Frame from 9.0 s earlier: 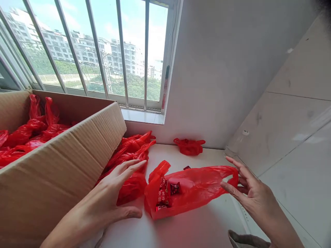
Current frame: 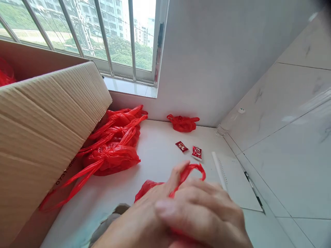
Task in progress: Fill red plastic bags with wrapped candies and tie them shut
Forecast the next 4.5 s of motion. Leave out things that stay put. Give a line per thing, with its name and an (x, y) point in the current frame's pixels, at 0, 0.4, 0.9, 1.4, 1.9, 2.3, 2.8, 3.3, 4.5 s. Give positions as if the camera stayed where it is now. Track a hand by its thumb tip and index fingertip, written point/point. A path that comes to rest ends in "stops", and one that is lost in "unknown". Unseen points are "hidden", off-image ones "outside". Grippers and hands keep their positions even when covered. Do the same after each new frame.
red plastic bag with candies: (160, 196) (160, 198) (165, 191) (153, 185) (160, 187) (166, 188) (162, 189) (161, 191) (167, 176)
right hand: (172, 229)/(161, 200) outside/(142, 198) (184, 176)/(181, 163) (174, 187)/(171, 191) (168, 197)/(162, 148) (175, 159)/(166, 144) (175, 159)/(172, 162) (179, 157)/(179, 162) (188, 138)/(187, 141)

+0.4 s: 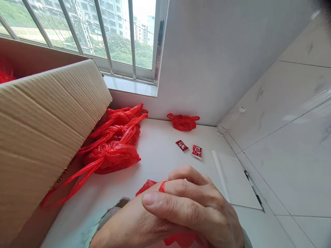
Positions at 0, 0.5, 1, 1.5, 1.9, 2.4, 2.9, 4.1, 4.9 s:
red plastic bag with candies: (160, 196) (165, 189) (153, 183) (160, 186) (166, 187) (162, 187) (161, 189) (167, 175) (160, 179)
right hand: outside/(142, 197) (184, 174)/(181, 162) (174, 185)/(171, 189) (168, 196)/(162, 147) (175, 158)/(166, 143) (175, 158)/(172, 161) (179, 156)/(179, 161) (188, 137)/(187, 140) (170, 169)/(160, 166)

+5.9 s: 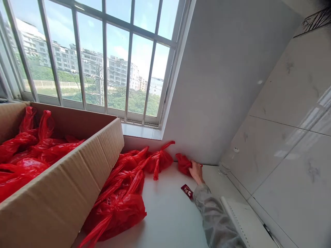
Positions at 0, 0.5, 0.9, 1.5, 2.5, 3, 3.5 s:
small red plastic bag: (185, 165) (184, 207) (176, 236) (175, 232) (177, 239) (175, 236) (175, 235)
right hand: (189, 165)/(190, 162) (192, 204)/(186, 198) (190, 225)/(181, 216) (188, 223)/(189, 229) (185, 231)/(188, 242) (199, 231)/(201, 235) (187, 231)/(184, 234)

